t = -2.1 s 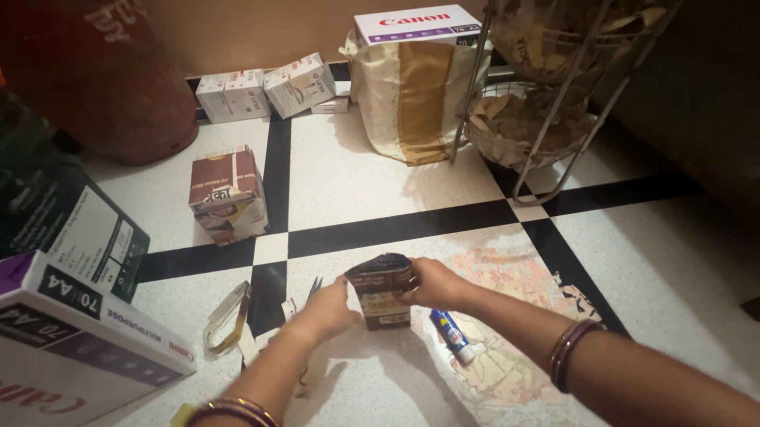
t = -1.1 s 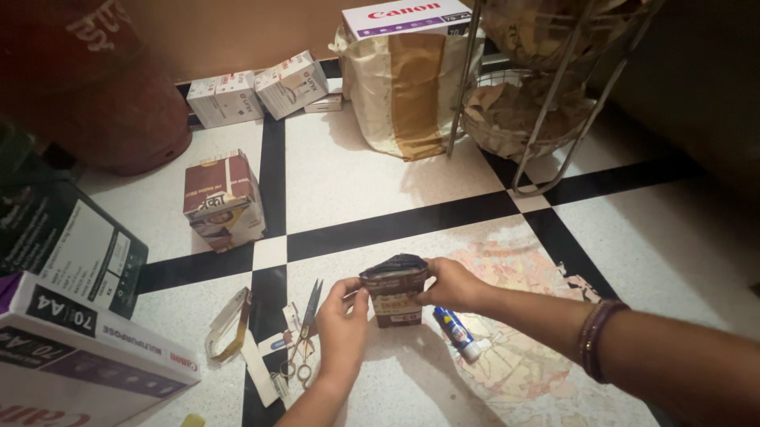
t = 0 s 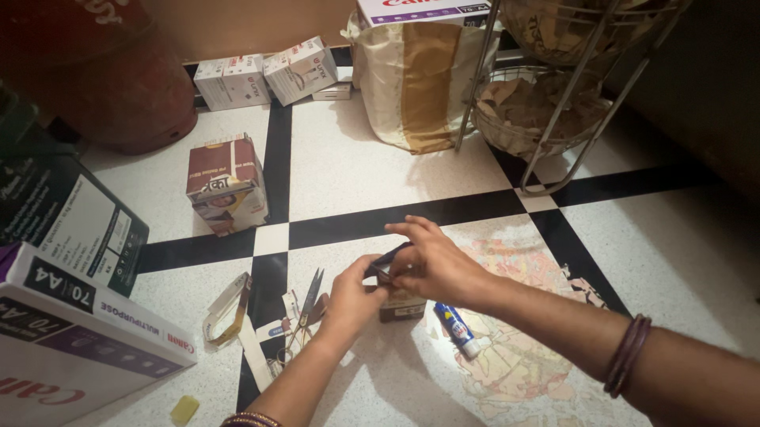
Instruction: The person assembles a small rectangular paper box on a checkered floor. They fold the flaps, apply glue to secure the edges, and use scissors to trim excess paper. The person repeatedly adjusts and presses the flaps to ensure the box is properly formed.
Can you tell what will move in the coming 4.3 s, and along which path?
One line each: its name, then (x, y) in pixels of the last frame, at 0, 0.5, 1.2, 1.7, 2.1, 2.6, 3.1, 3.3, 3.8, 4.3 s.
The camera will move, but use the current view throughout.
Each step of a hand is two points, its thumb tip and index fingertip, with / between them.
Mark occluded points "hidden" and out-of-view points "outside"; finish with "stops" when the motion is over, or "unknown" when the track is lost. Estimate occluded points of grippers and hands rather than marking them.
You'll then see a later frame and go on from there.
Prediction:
left hand: (388, 288)/(384, 257) (392, 293)/(383, 265) (387, 294)/(373, 245) (388, 290)/(376, 250) (397, 262)/(385, 257) (409, 267)/(397, 270) (405, 267)/(398, 272) (401, 266)/(398, 272) (358, 260)/(368, 260) (379, 272)/(375, 270)
right hand: (399, 290)/(397, 280) (385, 267)/(362, 268) (402, 217)/(397, 213) (437, 254)/(433, 253) (429, 260)/(428, 260) (423, 259)/(427, 261) (418, 262)/(428, 264) (416, 260)/(430, 264) (413, 260)/(429, 265) (415, 264)/(430, 275)

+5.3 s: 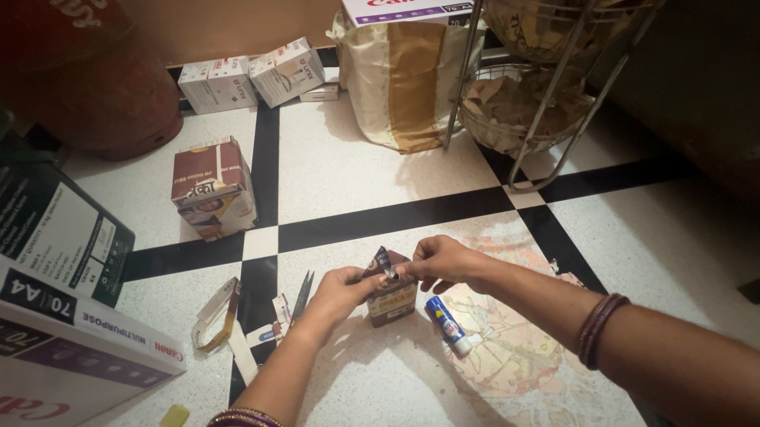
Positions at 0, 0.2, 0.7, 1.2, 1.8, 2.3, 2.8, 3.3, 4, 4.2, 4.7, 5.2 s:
left hand: (383, 279)/(376, 283) (385, 283)/(375, 281) (382, 286)/(360, 277) (385, 278)/(357, 260) (383, 284)/(384, 274) (382, 284)/(382, 276) (391, 301)/(383, 280) (385, 296)/(376, 281) (383, 295)/(380, 284) (380, 286)/(377, 281) (385, 296)/(379, 281) (386, 283)/(375, 284)
right hand: (396, 270)/(419, 271) (395, 271)/(418, 272) (393, 273)/(417, 275) (390, 274)/(416, 273) (393, 276)/(415, 267) (413, 271)/(399, 275) (412, 287)/(395, 273) (408, 284)/(398, 273) (409, 285)/(400, 277) (405, 280)/(399, 277) (413, 276)/(400, 275) (409, 272)/(410, 261)

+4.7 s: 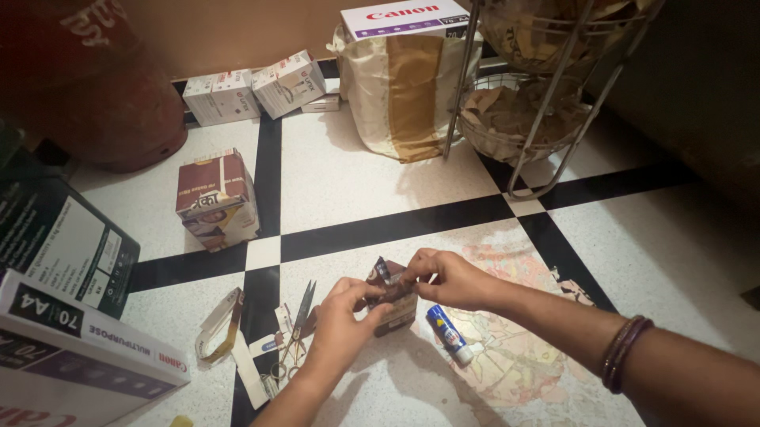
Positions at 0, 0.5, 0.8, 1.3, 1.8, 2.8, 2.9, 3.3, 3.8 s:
left hand: (387, 309)/(381, 293) (388, 295)/(377, 297) (390, 300)/(376, 292) (388, 295)/(385, 284) (388, 295)/(385, 281) (377, 278)/(384, 274) stops
right hand: (414, 288)/(402, 287) (411, 285)/(411, 273) (409, 287)/(412, 261) (404, 286)/(399, 279) (406, 279)/(398, 277) stops

